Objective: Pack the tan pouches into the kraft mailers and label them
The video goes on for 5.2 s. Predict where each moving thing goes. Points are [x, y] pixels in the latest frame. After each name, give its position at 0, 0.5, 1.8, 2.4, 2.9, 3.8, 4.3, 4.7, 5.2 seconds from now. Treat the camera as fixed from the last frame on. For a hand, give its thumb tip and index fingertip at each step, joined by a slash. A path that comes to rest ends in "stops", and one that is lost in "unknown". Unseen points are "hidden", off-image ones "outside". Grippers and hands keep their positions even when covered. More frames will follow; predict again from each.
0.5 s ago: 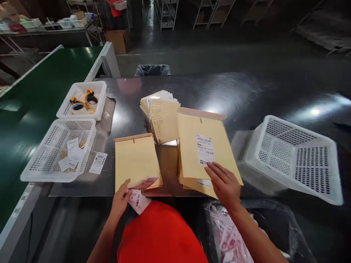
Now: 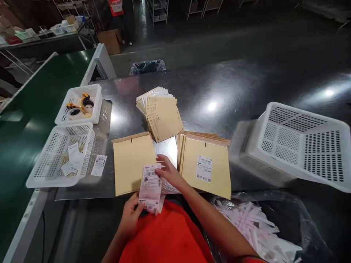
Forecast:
stack of shipping labels: [151, 193] [135, 192] hidden [121, 186] [142, 215] [149, 191] [142, 189] [141, 207] [124, 185]
kraft mailer: [134, 164] [134, 164] [134, 164] [134, 164] [137, 166] [203, 164] stops
white shipping label: [151, 183] [133, 187] [136, 169] [138, 168] [137, 170] [202, 170] stops
white shipping label: hidden hidden hidden [120, 183] [142, 214] [151, 182] [138, 184] [138, 169] [135, 169]
left hand: [145, 203]/[151, 201] [131, 179]/[130, 185] unknown
right hand: [158, 169]/[158, 160] [135, 183]/[135, 184] [134, 164]/[132, 157] [135, 196]/[129, 184] [132, 186]/[132, 188] [157, 170]/[156, 164] [138, 171]/[138, 174] [138, 156]/[137, 155] [133, 176]/[132, 162]

